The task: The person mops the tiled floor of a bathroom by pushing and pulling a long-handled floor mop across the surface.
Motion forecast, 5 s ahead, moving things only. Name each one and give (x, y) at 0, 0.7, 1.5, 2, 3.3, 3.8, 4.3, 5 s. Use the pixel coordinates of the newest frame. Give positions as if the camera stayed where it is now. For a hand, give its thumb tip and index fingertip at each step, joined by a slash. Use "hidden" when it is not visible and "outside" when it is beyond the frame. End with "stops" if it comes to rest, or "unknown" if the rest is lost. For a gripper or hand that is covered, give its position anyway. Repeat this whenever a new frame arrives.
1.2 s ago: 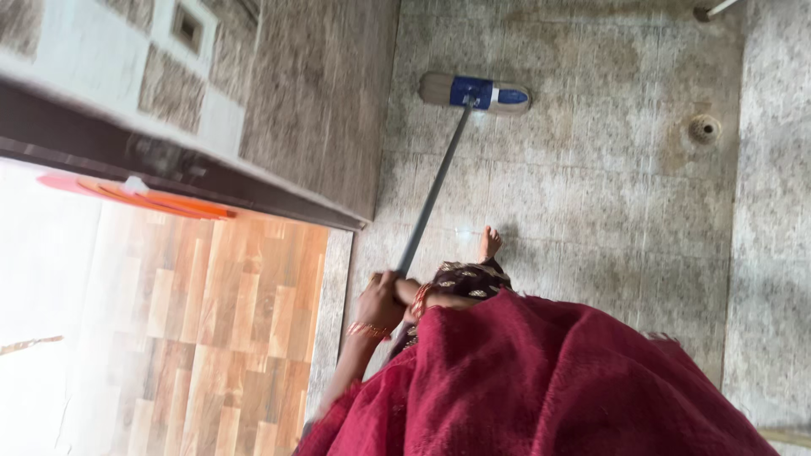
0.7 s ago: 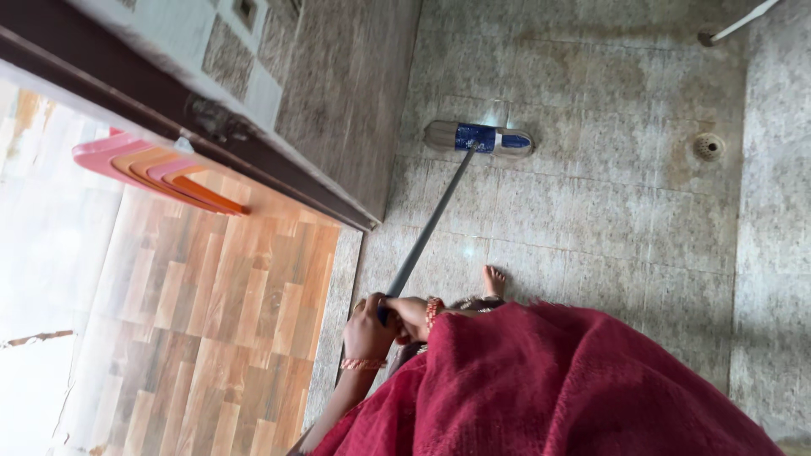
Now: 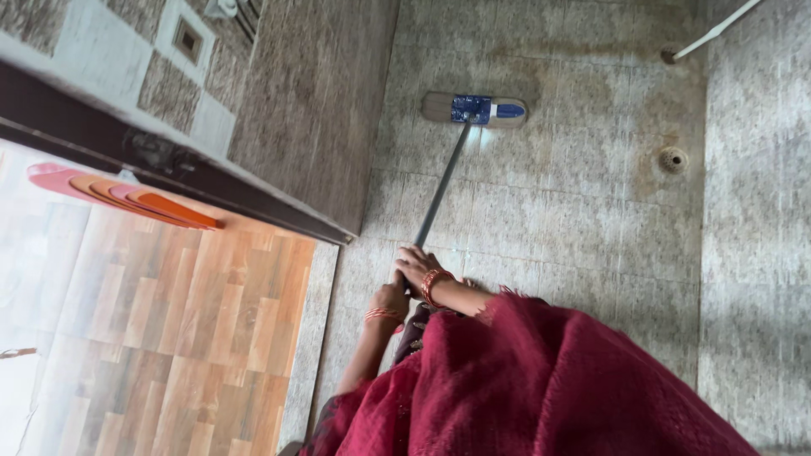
long-handled blue flat mop: (442, 187) (419, 199) (437, 208) (430, 226) (558, 175) (543, 121) (554, 216) (516, 177)
left hand: (406, 290)/(397, 276) (370, 311)/(364, 286) (383, 315)/(380, 292) (380, 334)/(374, 314) (559, 281)/(598, 271) (513, 222)/(538, 210) (570, 325)/(590, 316) (511, 262)/(526, 255)
right hand: (415, 279)/(399, 261) (376, 289)/(375, 287) (393, 290)/(390, 285) (384, 315)/(382, 301) (573, 279)/(564, 275) (525, 216)/(522, 215) (579, 322)/(569, 324) (511, 261)/(510, 264)

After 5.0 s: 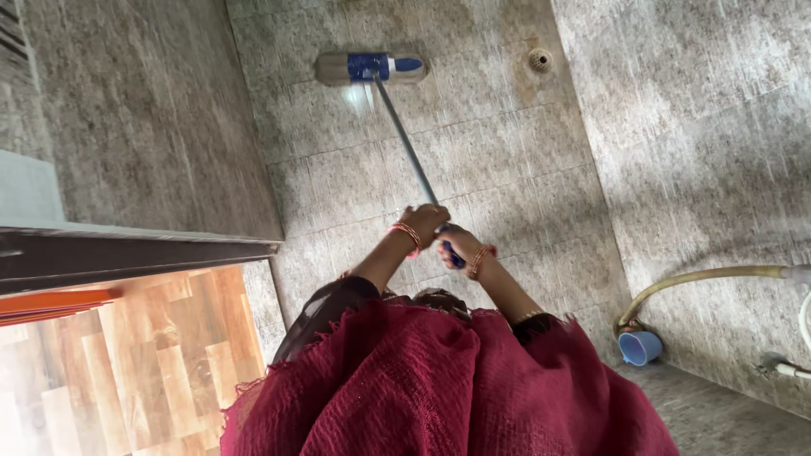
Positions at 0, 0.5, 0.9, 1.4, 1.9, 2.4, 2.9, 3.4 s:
long-handled blue flat mop: (407, 146) (441, 224) (443, 253) (417, 227) (442, 306) (400, 229) (395, 277) (392, 294)
left hand: (436, 235)/(447, 222) (495, 347)/(495, 323) (504, 391)/(506, 365) (472, 329)/(475, 301) (542, 405)/(532, 378) (454, 328)/(452, 304) (469, 358)/(466, 337) (482, 384)/(477, 358)
right hand: (435, 235)/(436, 236) (501, 350)/(495, 335) (512, 396)/(505, 372) (471, 328)/(467, 319) (544, 407)/(533, 399) (445, 328)/(443, 315) (474, 362)/(473, 354) (489, 388)/(486, 379)

